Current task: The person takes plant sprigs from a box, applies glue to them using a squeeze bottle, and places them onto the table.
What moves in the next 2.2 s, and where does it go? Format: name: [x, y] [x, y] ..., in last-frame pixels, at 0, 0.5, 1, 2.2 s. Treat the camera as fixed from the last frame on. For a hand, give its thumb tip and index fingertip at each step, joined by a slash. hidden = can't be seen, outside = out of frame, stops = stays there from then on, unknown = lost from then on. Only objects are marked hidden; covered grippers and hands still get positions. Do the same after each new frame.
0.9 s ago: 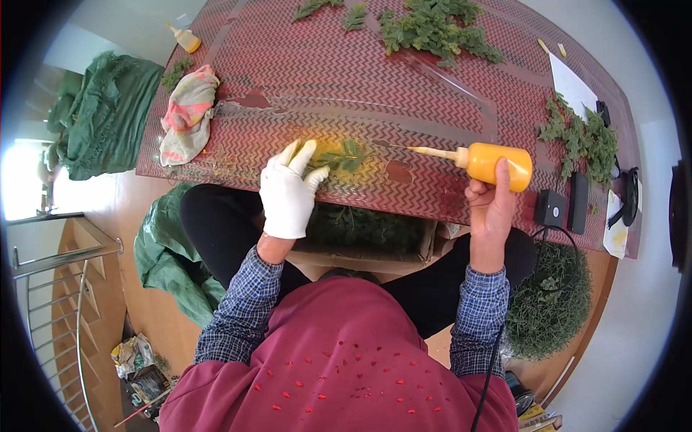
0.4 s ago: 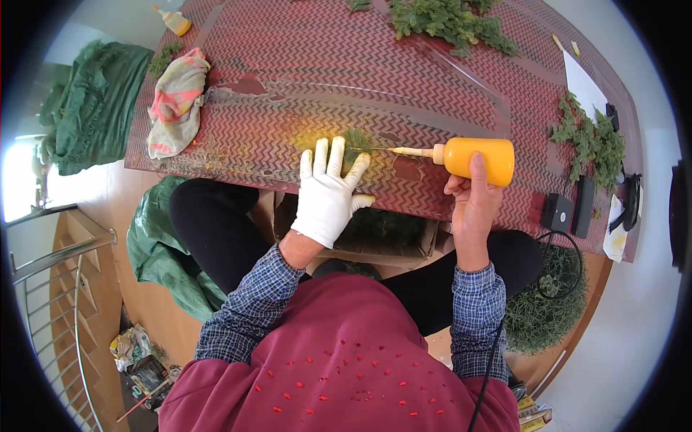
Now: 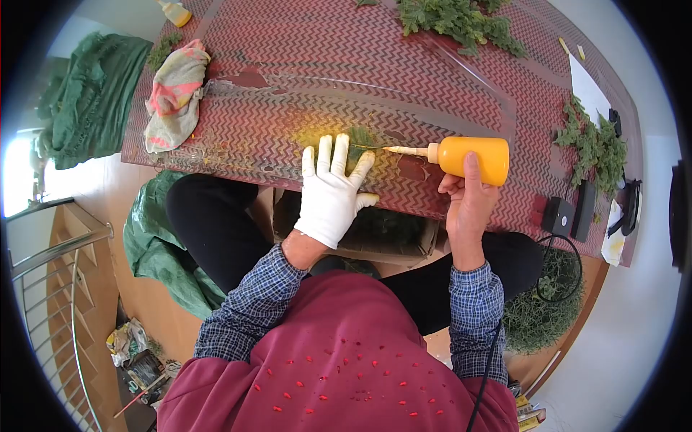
large orange squeeze bottle: [471, 159] [477, 159] [499, 166] [533, 173]
green plant sprig: [367, 2] [367, 2] [367, 2] [341, 20]
right hand: [473, 155]/[467, 151] [480, 156]/[475, 151] [510, 162]/[499, 155] [548, 175]/[532, 160]

